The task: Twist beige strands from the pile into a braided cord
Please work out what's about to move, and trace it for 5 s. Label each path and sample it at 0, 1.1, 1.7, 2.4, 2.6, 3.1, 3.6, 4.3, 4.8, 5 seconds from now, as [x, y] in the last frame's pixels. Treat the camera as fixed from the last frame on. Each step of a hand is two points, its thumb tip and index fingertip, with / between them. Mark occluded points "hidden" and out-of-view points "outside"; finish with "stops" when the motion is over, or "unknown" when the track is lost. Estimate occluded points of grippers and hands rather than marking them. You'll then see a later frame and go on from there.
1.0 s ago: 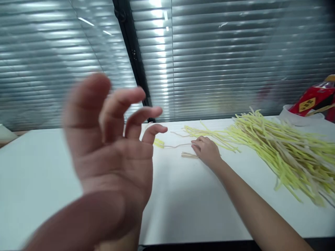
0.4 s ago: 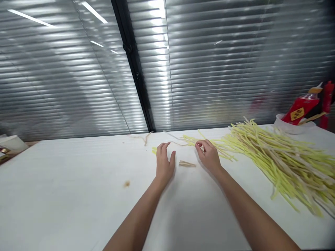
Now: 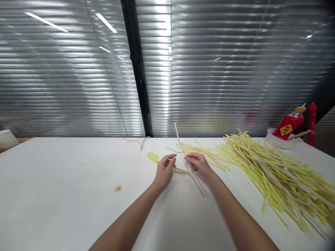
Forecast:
beige pipe cleaner strand: [186, 160] [178, 165] [176, 156] [173, 156] [174, 157] [173, 157] [173, 159] [180, 156] stops
left hand: [176, 159]/[177, 156] [178, 160]/[180, 163] [179, 163]/[181, 158] [174, 157]/[176, 155] [174, 157]/[175, 156] [171, 154]/[172, 154] [170, 154]/[171, 154] [182, 162]/[184, 168] [183, 165]/[181, 173] [182, 166]/[181, 173]
right hand: [186, 158]/[187, 160] [179, 169]/[178, 165] [179, 167]/[182, 167] [179, 167]/[181, 164] [179, 168]/[180, 166] [179, 166]/[180, 166] [182, 163]/[183, 163] [185, 157]/[187, 158] stops

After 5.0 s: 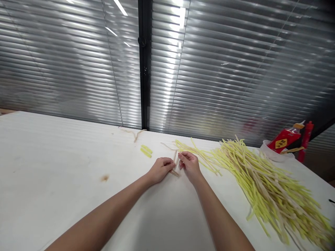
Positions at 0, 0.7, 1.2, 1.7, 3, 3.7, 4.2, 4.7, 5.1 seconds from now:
beige pipe cleaner strand: [176, 155] [177, 163] [176, 163] [173, 157] [178, 162] [174, 165] [174, 162] stops
left hand: [175, 164]/[172, 171] [175, 167]/[173, 173] [177, 163]/[176, 170] [174, 158]/[176, 160] [177, 163]/[179, 167] [175, 159]/[175, 170] [176, 161]/[177, 166] [176, 160]/[178, 167] [176, 163]/[173, 171]
right hand: [179, 154]/[179, 155] [177, 157]/[175, 157] [177, 157]/[173, 158] [177, 158]/[175, 160] [178, 156]/[177, 159] [176, 158]/[175, 161] [175, 158]/[174, 161] [177, 157]/[177, 161] [178, 157]/[177, 159]

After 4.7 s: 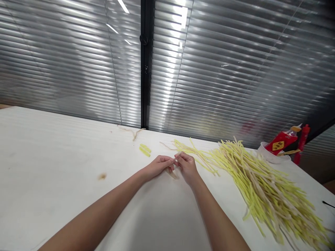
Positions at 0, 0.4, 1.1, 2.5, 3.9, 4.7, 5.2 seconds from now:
beige pipe cleaner strand: [174, 162] [174, 162] [175, 163] [180, 160] [171, 161] [170, 156] [168, 154]
short folded beige pipe cleaner: [172, 174] [172, 174] [172, 174] [172, 174] [172, 167] [171, 158] [168, 157]
left hand: [174, 160]/[177, 166] [175, 163]/[172, 170] [175, 163]/[175, 169] [176, 171]/[177, 167] [171, 157]/[169, 157] [169, 156]/[169, 152] [164, 152]/[162, 149]
right hand: [176, 156]/[176, 161] [176, 156]/[176, 159] [175, 157]/[175, 160] [184, 151]/[185, 156] [172, 158]/[167, 158] [171, 158]/[166, 159] [171, 157]/[169, 153]

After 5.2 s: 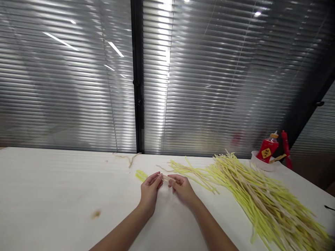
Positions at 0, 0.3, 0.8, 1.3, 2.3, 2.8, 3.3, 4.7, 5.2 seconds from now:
beige pipe cleaner strand: [165, 178] [167, 177] [168, 177] [170, 177] [152, 176] hidden hidden hidden hidden
short folded beige pipe cleaner: [165, 180] [167, 180] [168, 179] [170, 178] [152, 177] hidden hidden hidden hidden
left hand: [162, 176]/[159, 173] [162, 176]/[160, 173] [162, 176]/[161, 173] [165, 177]/[164, 174] [144, 183]/[147, 181] unknown
right hand: [169, 180]/[167, 177] [171, 176]/[170, 178] [174, 174]/[172, 178] [175, 173]/[175, 175] [175, 176]/[174, 179] [176, 176]/[175, 178] [184, 177]/[181, 174] [192, 176]/[191, 173] [191, 175]/[190, 174]

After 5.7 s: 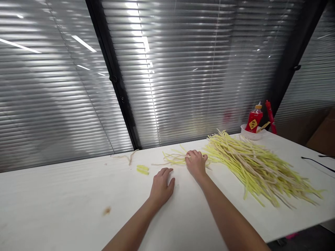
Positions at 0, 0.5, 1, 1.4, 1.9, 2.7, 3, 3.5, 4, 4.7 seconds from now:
beige pipe cleaner strand: hidden [184, 151] [185, 149] [185, 151] [186, 152] [183, 160] [192, 145] [199, 140] [197, 146] [167, 171]
beige pipe cleaner strand: [174, 162] [178, 158] [179, 157] [182, 154] [182, 149] [181, 156] [190, 143] [197, 142] [185, 149] [170, 172]
yellow pipe cleaner strand: hidden hidden hidden [185, 157] [181, 158] [176, 165] [179, 168] stops
left hand: [172, 179]/[174, 169] [172, 178]/[171, 165] [172, 178]/[171, 165] [172, 178]/[171, 165] [172, 177]/[169, 163] [172, 178]/[169, 162] [172, 178]/[168, 161] [172, 179]/[170, 165] [175, 179]/[174, 167] [165, 165]/[169, 167]
right hand: [189, 156]/[187, 156] [188, 154]/[188, 154] [189, 151]/[188, 151] [190, 152]/[188, 153] [190, 152]/[188, 153] [186, 157]/[184, 158] [195, 150]/[194, 149] [201, 148]/[201, 148] [186, 150]/[186, 154] [171, 178]/[173, 185]

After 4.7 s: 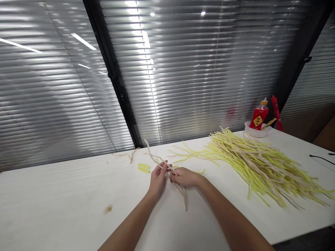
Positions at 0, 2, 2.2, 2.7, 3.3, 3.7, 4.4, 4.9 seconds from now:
beige pipe cleaner strand: [169, 169] [165, 174] [162, 176] [158, 177] [161, 171] [159, 166] [165, 164] [171, 168]
beige pipe cleaner strand: [171, 171] [178, 159] [182, 156] [186, 154] [185, 156] [188, 177] stops
left hand: [166, 164]/[170, 166] [166, 164]/[169, 164] [164, 164]/[167, 163] [158, 162]/[162, 162] [156, 162]/[158, 161] [162, 164]/[163, 166] [159, 163]/[159, 165] [166, 165]/[167, 169]
right hand: [172, 177]/[174, 184] [177, 159]/[177, 165] [183, 154]/[183, 161] [188, 152]/[188, 160] [184, 156]/[184, 158] [174, 166]/[173, 163] [179, 157]/[178, 158] [176, 159]/[175, 158]

